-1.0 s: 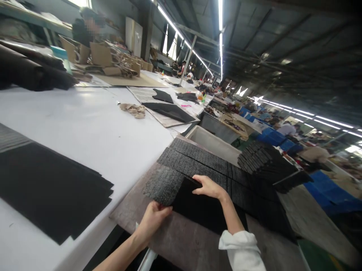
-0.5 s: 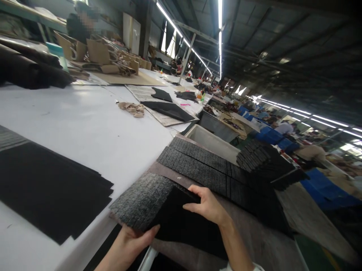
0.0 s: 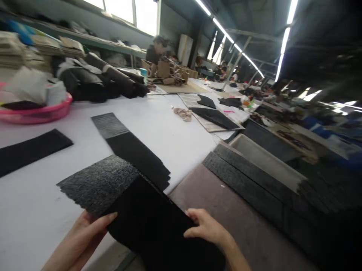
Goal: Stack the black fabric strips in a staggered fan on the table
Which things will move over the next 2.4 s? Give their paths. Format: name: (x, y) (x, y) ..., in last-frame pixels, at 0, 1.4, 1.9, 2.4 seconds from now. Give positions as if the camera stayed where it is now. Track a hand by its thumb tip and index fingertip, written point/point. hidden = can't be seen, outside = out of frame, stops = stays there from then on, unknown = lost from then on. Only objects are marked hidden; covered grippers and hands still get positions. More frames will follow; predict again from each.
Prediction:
stack of black fabric strips with grey ends: (139, 211) outside outside (4, 266)
left hand: (119, 211)/(117, 191) outside outside outside

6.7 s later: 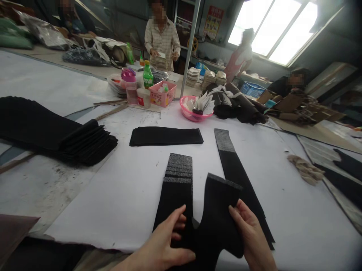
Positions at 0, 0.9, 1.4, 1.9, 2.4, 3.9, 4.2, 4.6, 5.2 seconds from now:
black fabric strip with narrow grey tip: (218, 218) (180, 218) (177, 211) (177, 210) (177, 208) stops
right hand: (229, 207)/(225, 201) (190, 188)/(186, 193) (187, 187)/(190, 195) (187, 187)/(192, 195) (190, 185)/(192, 193) stops

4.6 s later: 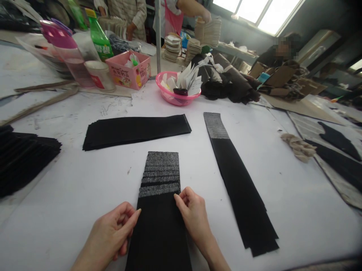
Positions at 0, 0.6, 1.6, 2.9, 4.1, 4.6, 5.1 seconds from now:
black fabric strip with narrow grey tip: (159, 230) (158, 231) (158, 233) (158, 234) (160, 250) stops
left hand: (143, 209)/(133, 225) (142, 209)/(133, 224) (142, 208)/(133, 225) (142, 208)/(133, 225) (140, 214)/(155, 198) (143, 210)/(159, 195) (144, 210)/(158, 199)
right hand: (178, 195)/(181, 204) (176, 194)/(181, 204) (176, 194)/(181, 204) (178, 194)/(181, 204) (176, 199)/(170, 193) (181, 202)/(180, 193) (161, 193)/(159, 189)

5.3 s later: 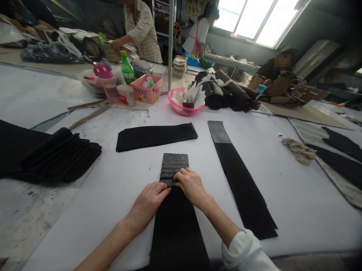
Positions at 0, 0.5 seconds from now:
left hand: (166, 194)/(171, 191) (165, 184)/(165, 185)

